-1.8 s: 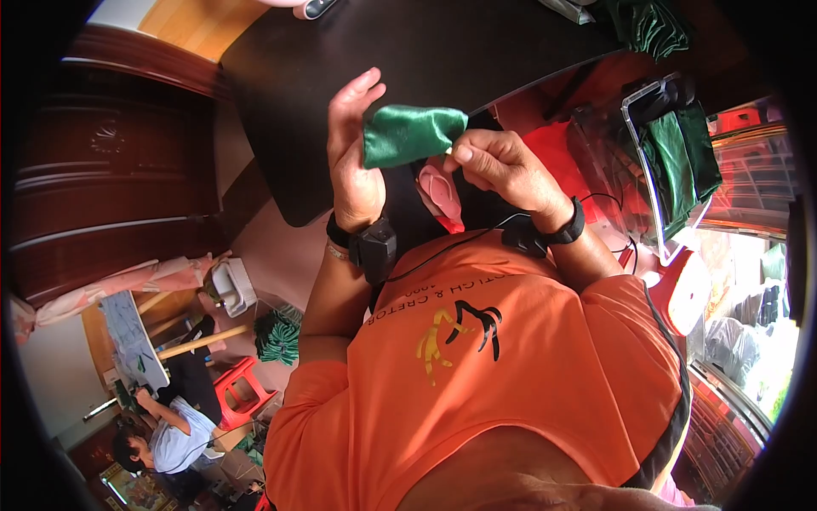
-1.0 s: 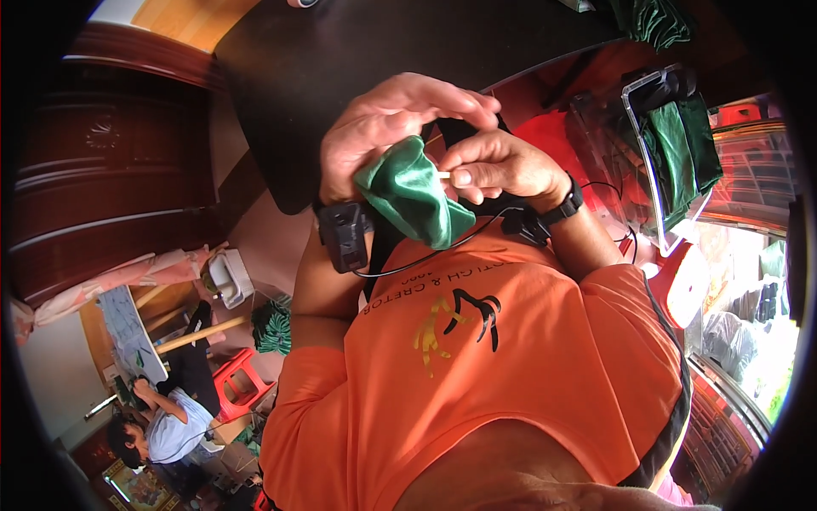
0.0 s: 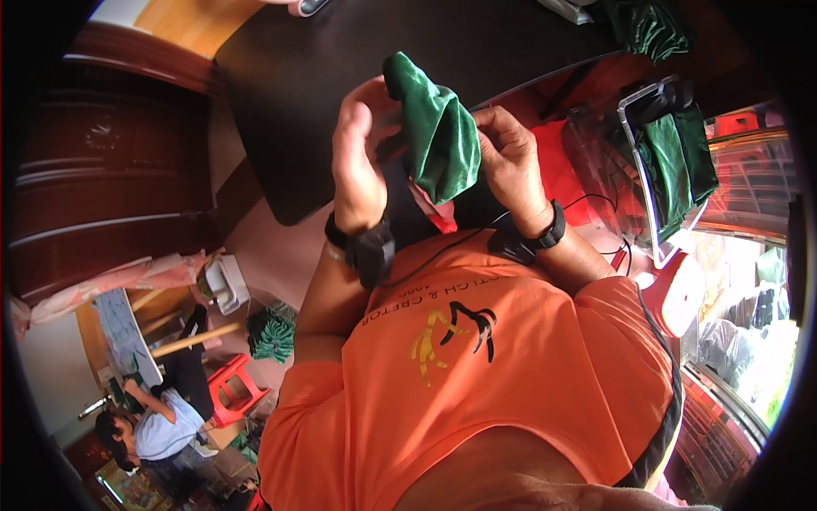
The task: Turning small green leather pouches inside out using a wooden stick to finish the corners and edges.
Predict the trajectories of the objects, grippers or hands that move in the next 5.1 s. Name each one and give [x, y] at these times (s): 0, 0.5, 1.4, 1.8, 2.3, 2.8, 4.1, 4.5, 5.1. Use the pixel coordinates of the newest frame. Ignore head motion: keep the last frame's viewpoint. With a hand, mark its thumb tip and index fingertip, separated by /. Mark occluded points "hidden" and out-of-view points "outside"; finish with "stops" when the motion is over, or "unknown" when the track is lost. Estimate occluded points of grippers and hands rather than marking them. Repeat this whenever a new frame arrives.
small shiny green pouch: [437, 132] [436, 119] [425, 130] [415, 132] [424, 130] [424, 132] [422, 141] [419, 147] [415, 139]
left hand: [355, 103]/[383, 82] [431, 155]/[445, 134] [312, 116]/[349, 82] [368, 115]/[388, 95] [397, 125]/[384, 86] [412, 136]/[418, 102] [415, 142]/[423, 118] [398, 128]/[413, 107] [368, 120]/[379, 123]
right hand: [466, 128]/[465, 128] [461, 133]/[461, 134] [465, 139]/[456, 143] [451, 150]/[447, 146] [452, 147]/[449, 146] [450, 149]/[447, 148] [448, 153]/[449, 149] [449, 153]/[448, 152] [454, 152]/[455, 150]

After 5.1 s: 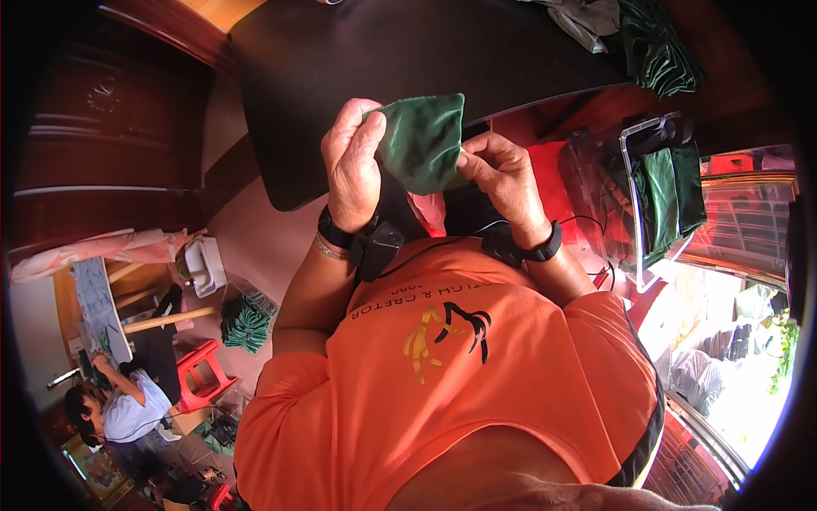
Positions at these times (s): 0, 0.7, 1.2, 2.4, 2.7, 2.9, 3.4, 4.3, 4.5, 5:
small shiny green pouch: [423, 142] [424, 136] [424, 146] [455, 105] [458, 115] [460, 115] [451, 123] [449, 122] [451, 122] [437, 115]
left hand: [381, 116]/[390, 120] [397, 118]/[398, 78] [386, 119]/[400, 124] [414, 111]/[412, 68] [423, 112]/[420, 72] [427, 117]/[408, 60] [428, 125]/[434, 98] [403, 108]/[419, 94] [411, 120]/[423, 92] [396, 105]/[413, 90]
right hand: [458, 159]/[458, 157] [463, 157]/[461, 156] [460, 159]/[458, 164] [475, 148]/[472, 149] [474, 155]/[471, 157] [465, 155]/[461, 158] [476, 146]/[471, 147] [469, 158]/[466, 158] stops

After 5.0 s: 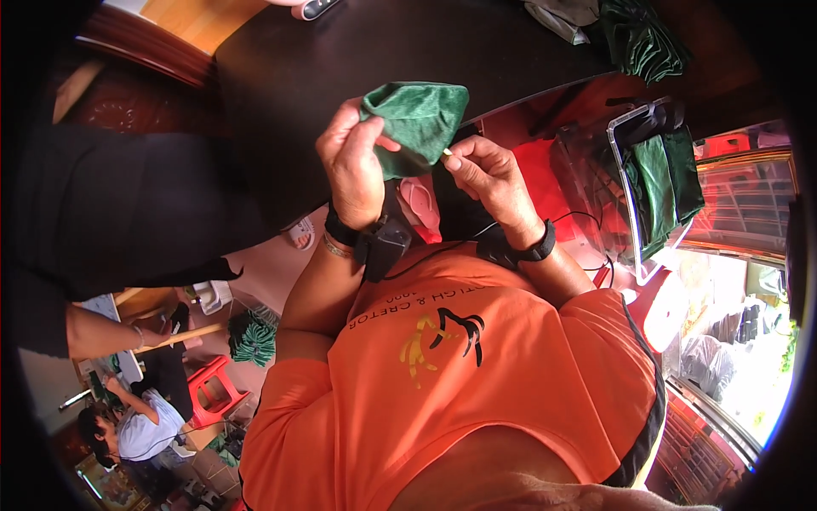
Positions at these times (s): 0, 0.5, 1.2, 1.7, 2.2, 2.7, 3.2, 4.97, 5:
small shiny green pouch: [416, 124] [433, 129] [429, 141] [425, 143] [423, 151] [415, 130] [418, 144] [410, 150] [411, 150]
left hand: [373, 118]/[389, 101] [391, 123]/[409, 110] [399, 138]/[419, 122] [392, 133]/[412, 125] [400, 150]/[418, 156] [368, 146]/[378, 149] [396, 127]/[404, 97] [377, 118]/[393, 109] [380, 119]/[394, 109]
right hand: [451, 163]/[449, 165] [462, 153]/[457, 155] [453, 162]/[451, 166] [447, 166]/[447, 168] [445, 168]/[441, 175] [470, 146]/[462, 152] [453, 164]/[454, 160] [448, 166]/[445, 172] [449, 167]/[445, 173]

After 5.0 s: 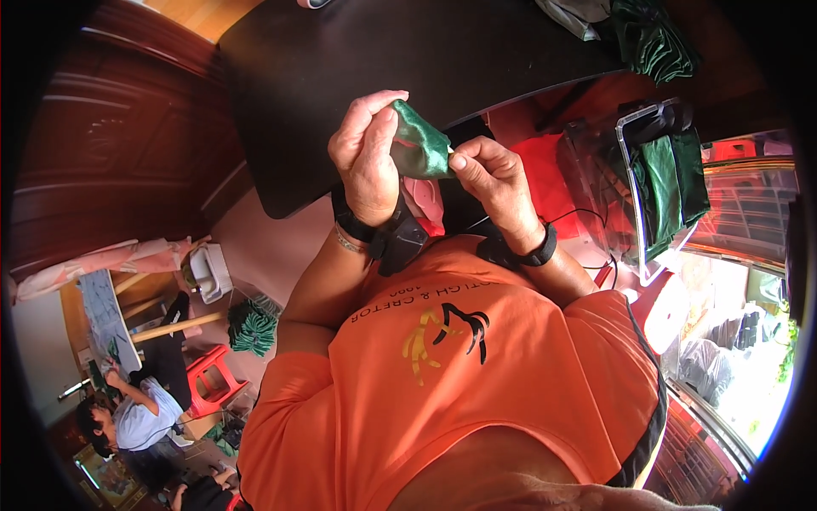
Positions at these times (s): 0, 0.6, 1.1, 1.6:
small shiny green pouch: [417, 142] [428, 152] [364, 121] [377, 130]
thin wooden stick: [451, 149] [483, 124] [508, 106] [482, 129]
left hand: [387, 110]/[401, 99] [396, 121]/[404, 117] [296, 94]/[305, 87] [285, 120]/[288, 111]
right hand: [456, 160]/[452, 166] [456, 160]/[462, 159] [503, 127]/[499, 131] [450, 135]/[452, 149]

